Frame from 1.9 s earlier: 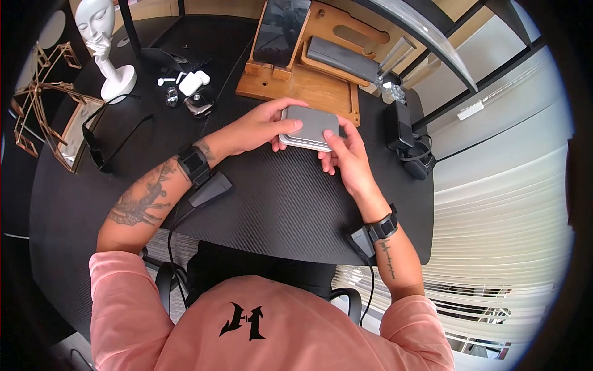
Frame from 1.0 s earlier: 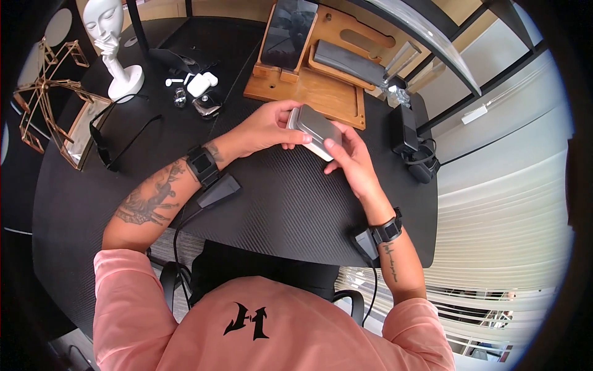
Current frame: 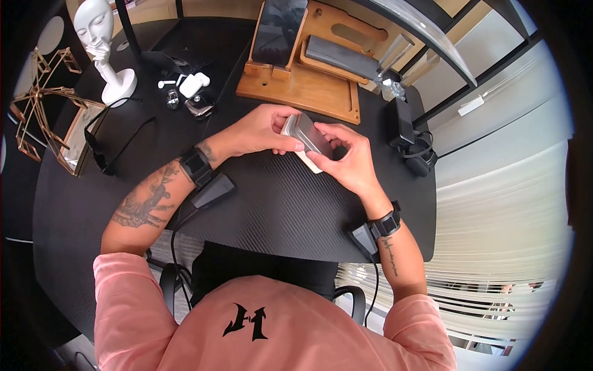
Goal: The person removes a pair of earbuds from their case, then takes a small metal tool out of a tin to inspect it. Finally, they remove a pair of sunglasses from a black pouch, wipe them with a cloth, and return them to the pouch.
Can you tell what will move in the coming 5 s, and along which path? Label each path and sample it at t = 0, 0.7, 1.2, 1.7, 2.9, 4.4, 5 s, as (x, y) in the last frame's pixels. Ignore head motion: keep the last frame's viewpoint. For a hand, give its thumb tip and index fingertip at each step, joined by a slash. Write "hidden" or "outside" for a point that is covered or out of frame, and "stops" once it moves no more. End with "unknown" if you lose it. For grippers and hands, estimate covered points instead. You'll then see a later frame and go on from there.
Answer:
gray metallic power bank: (312, 136) (315, 137) (330, 132) (349, 120) hidden (318, 88) (304, 81)
right hand: (310, 156)/(317, 126) (307, 157)/(317, 122) (341, 131)/(326, 119) (355, 119)/(337, 111) unknown

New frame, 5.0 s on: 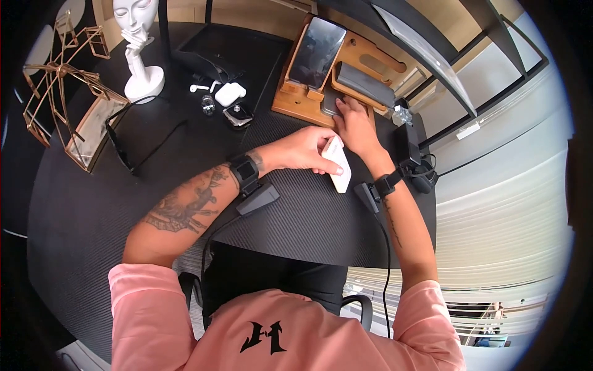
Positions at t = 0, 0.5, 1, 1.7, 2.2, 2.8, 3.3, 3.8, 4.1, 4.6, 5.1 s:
gray metallic power bank: (335, 104) (334, 102) (338, 103) (373, 120) (359, 158) (344, 153) (344, 153) (343, 153) (343, 151) (344, 145) (355, 127)
white power bank: (337, 164) (337, 164) (335, 160) (336, 160) (336, 159) (332, 161) (332, 160) (331, 159) (330, 158) (330, 146) (343, 129)
left hand: (337, 172)/(342, 153) (337, 172)/(342, 153) (337, 168)/(341, 148) (336, 166)/(341, 145) (338, 168)/(342, 146) (338, 167)/(343, 145) (336, 166)/(342, 144) (335, 164)/(342, 141) (335, 161)/(342, 140) (339, 148)/(338, 133) (334, 135)/(332, 120)
right hand: (336, 117)/(340, 100) (334, 114)/(341, 99) (330, 112)/(350, 108) (379, 124)/(389, 108) (360, 157)/(364, 132) (344, 177)/(348, 139) (343, 179)/(348, 138) (342, 176)/(350, 136) (341, 176)/(349, 136) (340, 172)/(349, 130) (350, 144)/(366, 127)

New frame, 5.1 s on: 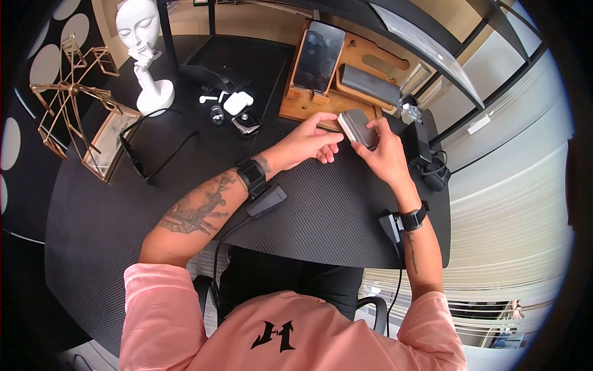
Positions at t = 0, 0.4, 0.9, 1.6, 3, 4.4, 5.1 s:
gray metallic power bank: (359, 128) (348, 112) (342, 103) stops
white power bank: (348, 131) (338, 117) (335, 112) (340, 114) stops
white earbud charging case: (238, 102) (238, 102) (238, 102) (238, 102) (241, 102) (372, 145) (369, 148)
left hand: (339, 138)/(338, 122) (338, 139)/(342, 132) (340, 142)/(345, 141) (339, 142)/(344, 141) (237, 108)/(239, 101) (241, 96)/(231, 90) (223, 97)/(213, 94)
right hand: (356, 145)/(372, 128) (346, 130)/(358, 114) (343, 118)/(350, 97) (368, 143)/(361, 145) (367, 151)/(362, 154) (379, 144)/(367, 137) (370, 152)/(363, 145)

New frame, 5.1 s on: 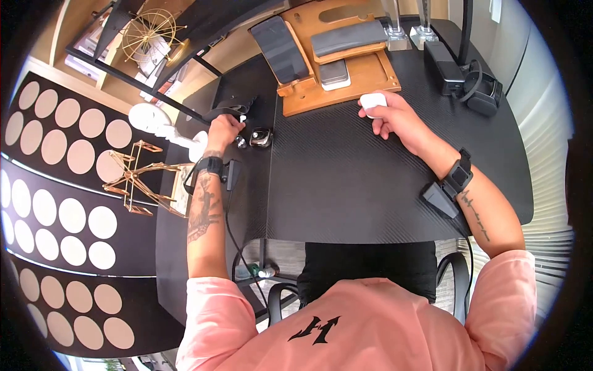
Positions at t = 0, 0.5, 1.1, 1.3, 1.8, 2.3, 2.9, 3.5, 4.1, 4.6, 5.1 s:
white earbud: (243, 119) (246, 120) (329, 101) (357, 104) (377, 105) (381, 105) (374, 106) (381, 102) hidden hidden hidden
white earbud: (234, 130) (234, 130) (234, 130) (234, 130) (234, 130) (234, 130) (234, 130) (234, 130) (235, 130) (236, 129) (320, 96)
left hand: (243, 124)/(236, 125) (244, 126)/(238, 126) (323, 111)/(328, 95) (352, 113)/(354, 105) (375, 107)/(367, 105) (381, 110)/(370, 108) (376, 117)/(368, 103) (375, 109)/(373, 96) (253, 109)/(251, 105) (233, 133)/(231, 129) (311, 103)/(310, 95)
right hand: (368, 109)/(362, 105) (366, 93)/(363, 112) (377, 81)/(361, 107) (375, 83)/(360, 108) (377, 82)/(362, 108) (378, 82)/(365, 109) (378, 82)/(361, 105) (379, 82)/(361, 104) (364, 97)/(360, 106) (384, 77)/(362, 101) (380, 80)/(360, 103)

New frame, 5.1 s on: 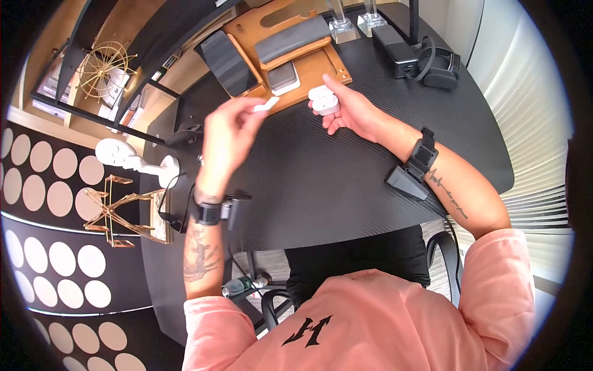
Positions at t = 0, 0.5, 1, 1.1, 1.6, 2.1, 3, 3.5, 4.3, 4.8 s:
white earbud charging case: (323, 100) (324, 103) (327, 100) (325, 100) (321, 100) (319, 99) (320, 99) (319, 99) (302, 65) (301, 66)
white earbud: (267, 104) (323, 99) (329, 96) (316, 85) (310, 96) (299, 88) hidden hidden hidden hidden
left hand: (258, 113)/(257, 105) (315, 107)/(321, 94) (327, 101)/(327, 90) (318, 93)/(316, 81) (317, 97)/(308, 91) (304, 87)/(299, 84) (325, 108)/(318, 68) (314, 107)/(312, 86) (321, 91)/(314, 82) (255, 115)/(249, 108)
right hand: (325, 76)/(310, 103) (326, 75)/(313, 107) (327, 71)/(310, 106) (330, 70)/(311, 103) (327, 72)/(310, 104) (326, 72)/(310, 104) (334, 67)/(312, 104) (330, 71)/(311, 93) (338, 65)/(326, 78) (334, 68)/(322, 80)

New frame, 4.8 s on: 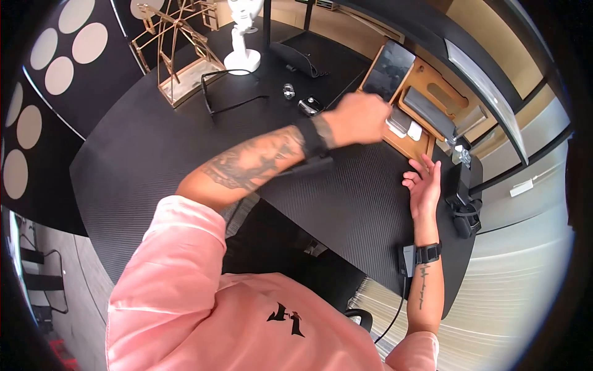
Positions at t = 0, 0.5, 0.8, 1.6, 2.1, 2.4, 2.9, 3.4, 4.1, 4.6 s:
small shiny metal gadget: (288, 91) (299, 92) (306, 92) (313, 97) (314, 101) hidden hidden hidden (436, 144) (436, 144)
small black and silver box: (309, 107) (309, 107) (309, 107) (319, 113) (319, 113) (328, 118) (423, 163) (428, 156) (434, 147) (434, 147)
left hand: (382, 125)/(380, 115) (295, 95)/(294, 84) (295, 95)/(306, 84) (322, 111)/(308, 93) (324, 112)/(318, 89) (331, 131)/(334, 99) (415, 174)/(431, 156) (431, 154)/(431, 149) (365, 60)/(351, 48) (295, 50)/(288, 33)

